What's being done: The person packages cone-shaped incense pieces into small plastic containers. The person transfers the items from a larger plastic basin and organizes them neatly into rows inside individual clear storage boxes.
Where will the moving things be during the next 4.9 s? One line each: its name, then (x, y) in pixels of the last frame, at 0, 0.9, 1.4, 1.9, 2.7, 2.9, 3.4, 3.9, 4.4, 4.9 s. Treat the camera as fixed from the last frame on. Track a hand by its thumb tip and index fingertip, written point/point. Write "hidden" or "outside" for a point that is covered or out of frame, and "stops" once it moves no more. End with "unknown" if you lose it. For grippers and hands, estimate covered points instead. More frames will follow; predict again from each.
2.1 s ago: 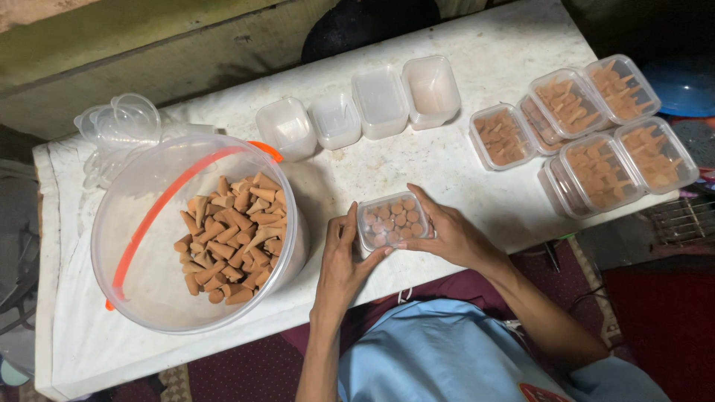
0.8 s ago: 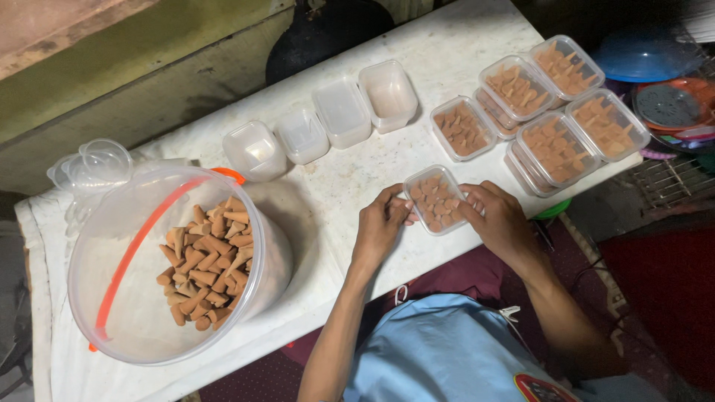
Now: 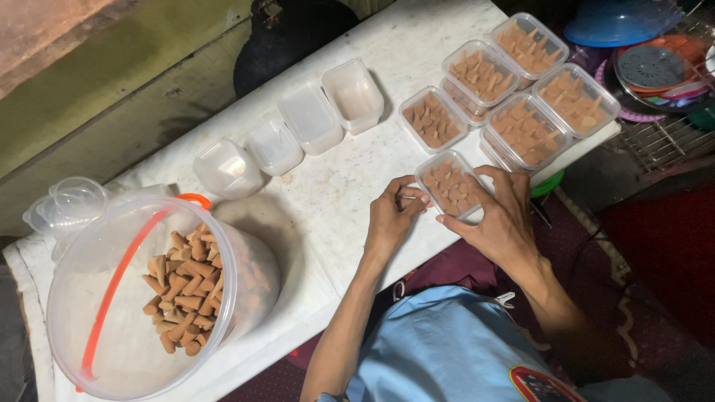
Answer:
lidded clear box of incense cones: (451, 185) (469, 170) stops
open clear plastic box: (352, 92) (352, 92) (352, 92) (352, 92) (348, 92) (347, 91) (335, 98) (330, 201) (330, 222) (329, 226)
left hand: (428, 198)/(418, 180) (451, 177)/(429, 148) (448, 180)/(429, 151) (368, 167)/(372, 153) (328, 124)/(324, 107) (330, 125)/(324, 105) (308, 124)/(309, 115) (294, 220)/(298, 211) (291, 248)/(297, 236) (291, 252)/(298, 241)
right hand: (443, 216)/(464, 177) (457, 198)/(467, 176) (455, 197)/(466, 174) (390, 176)/(385, 168) (374, 95)/(378, 89) (373, 94)/(376, 89) (371, 100)/(362, 81) (351, 184)/(342, 169) (347, 199)/(339, 184) (343, 203)/(335, 188)

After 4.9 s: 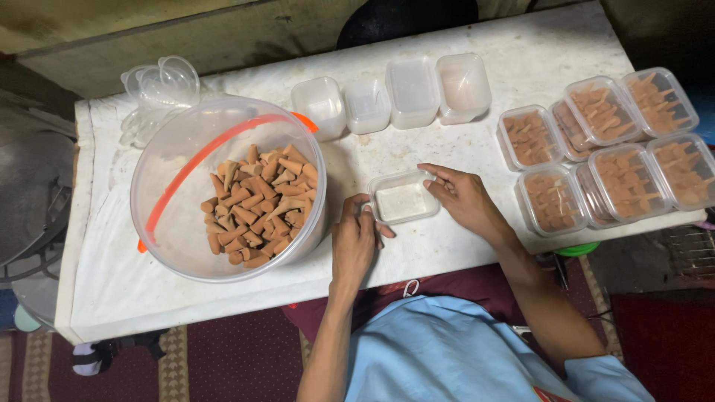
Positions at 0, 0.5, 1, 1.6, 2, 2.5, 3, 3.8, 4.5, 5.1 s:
brown incense cone: hidden hidden hidden hidden hidden (272, 152) (410, 178) (388, 189) stops
left hand: (364, 206)/(371, 199) (370, 269)/(376, 248) (204, 198)/(215, 175) (218, 191)/(223, 169) (185, 211)/(198, 195) (227, 214)/(220, 208) (386, 210)/(394, 206) (367, 194)/(375, 190) (375, 199)/(368, 190) (375, 194)/(370, 188)
right hand: (426, 181)/(421, 165) (382, 177)/(374, 168) (278, 182)/(284, 184) (275, 175)/(283, 180) (277, 190)/(271, 184) (271, 162)/(270, 151) (421, 174)/(415, 170) (398, 185)/(403, 195) stops

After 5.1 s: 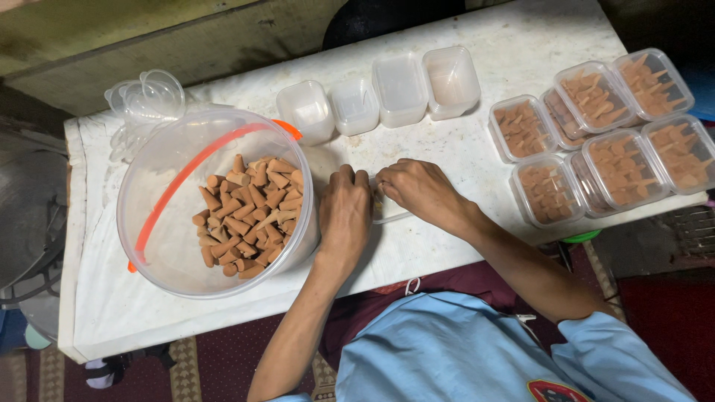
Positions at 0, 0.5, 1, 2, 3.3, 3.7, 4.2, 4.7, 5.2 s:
left hand: (367, 195)/(362, 190) (385, 215)/(381, 207) (205, 201)/(209, 192) (193, 207)/(202, 207) (177, 231)/(190, 222) (180, 235)/(184, 221) (190, 230)/(190, 213) (184, 237)/(187, 221) (297, 224)/(290, 218)
right hand: (386, 184)/(391, 192) (396, 155)/(394, 153) (255, 190)/(256, 190) (250, 167)/(265, 177) (262, 164)/(266, 174) (265, 187)/(237, 172) (287, 192)/(273, 187) (280, 208)/(277, 201) (330, 168)/(323, 159)

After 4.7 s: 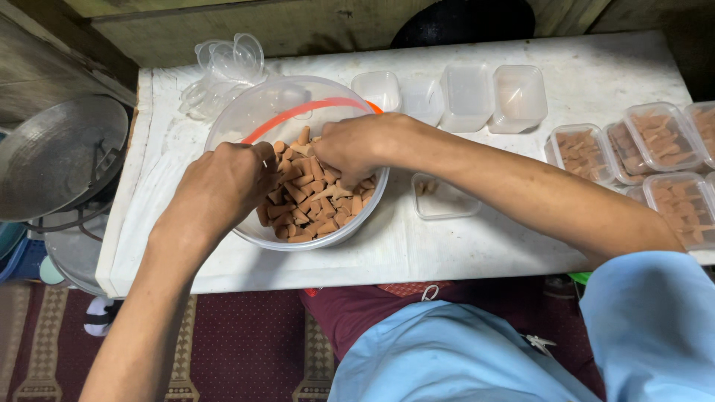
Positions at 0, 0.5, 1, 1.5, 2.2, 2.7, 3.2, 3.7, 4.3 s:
brown incense cone: hidden (401, 176) hidden hidden hidden hidden (437, 185) stops
brown incense cone: hidden (435, 138) (470, 179) (454, 183) stops
left hand: (262, 188)/(264, 174) (406, 184)/(396, 179) (455, 184)/(451, 181) (443, 186)/(443, 182) (445, 183)/(442, 177) (441, 188)/(443, 180) (383, 157)/(372, 150) (264, 188)/(278, 172) (293, 227)/(302, 221)
right hand: (348, 181)/(347, 174) (437, 142)/(431, 132) (483, 177)/(483, 179) (467, 182)/(466, 187) (463, 175)/(467, 183) (481, 162)/(481, 157) (396, 110)/(398, 107) (348, 168)/(330, 163) (342, 164)/(344, 161)

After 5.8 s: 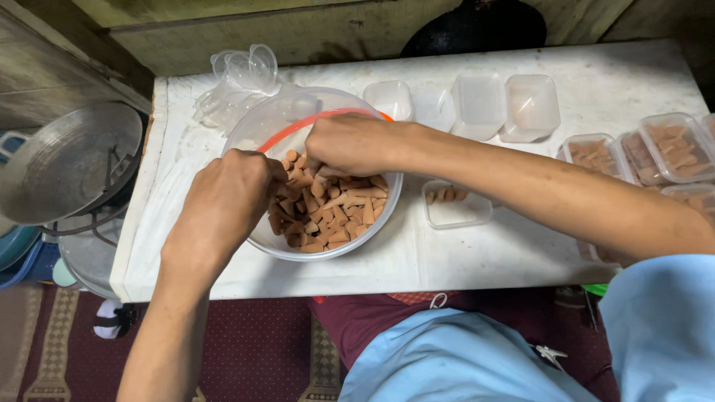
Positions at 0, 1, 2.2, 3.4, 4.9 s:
brown incense cone: (318, 185) (460, 201) (456, 199) (444, 206) (444, 206)
left hand: (255, 197)/(267, 193) (434, 203)/(436, 209) (435, 209)/(439, 202) (296, 196)/(302, 187) (355, 199)/(365, 202)
right hand: (323, 182)/(326, 176) (468, 200)/(466, 206) (468, 199)/(463, 199) (369, 203)/(356, 199) (326, 121)/(322, 128)

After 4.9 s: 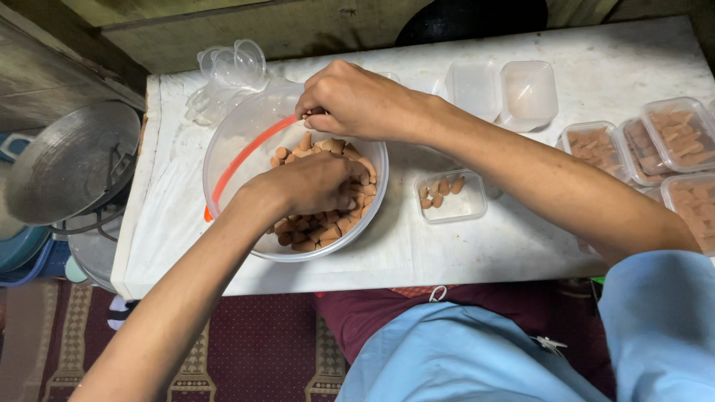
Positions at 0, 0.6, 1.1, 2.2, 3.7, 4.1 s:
brown incense cone: (306, 116) (306, 108) (333, 108) (477, 191) (473, 192) (472, 198)
left hand: (345, 196)/(356, 198) (361, 182)/(343, 185) (319, 172)/(310, 159) (454, 192)/(456, 195) (457, 196)/(455, 190) (462, 197)/(460, 188)
right hand: (312, 117)/(308, 124) (305, 110)/(299, 112) (323, 101)/(318, 101) (483, 189)/(483, 194) (485, 190)/(483, 187) (485, 147)/(486, 146)

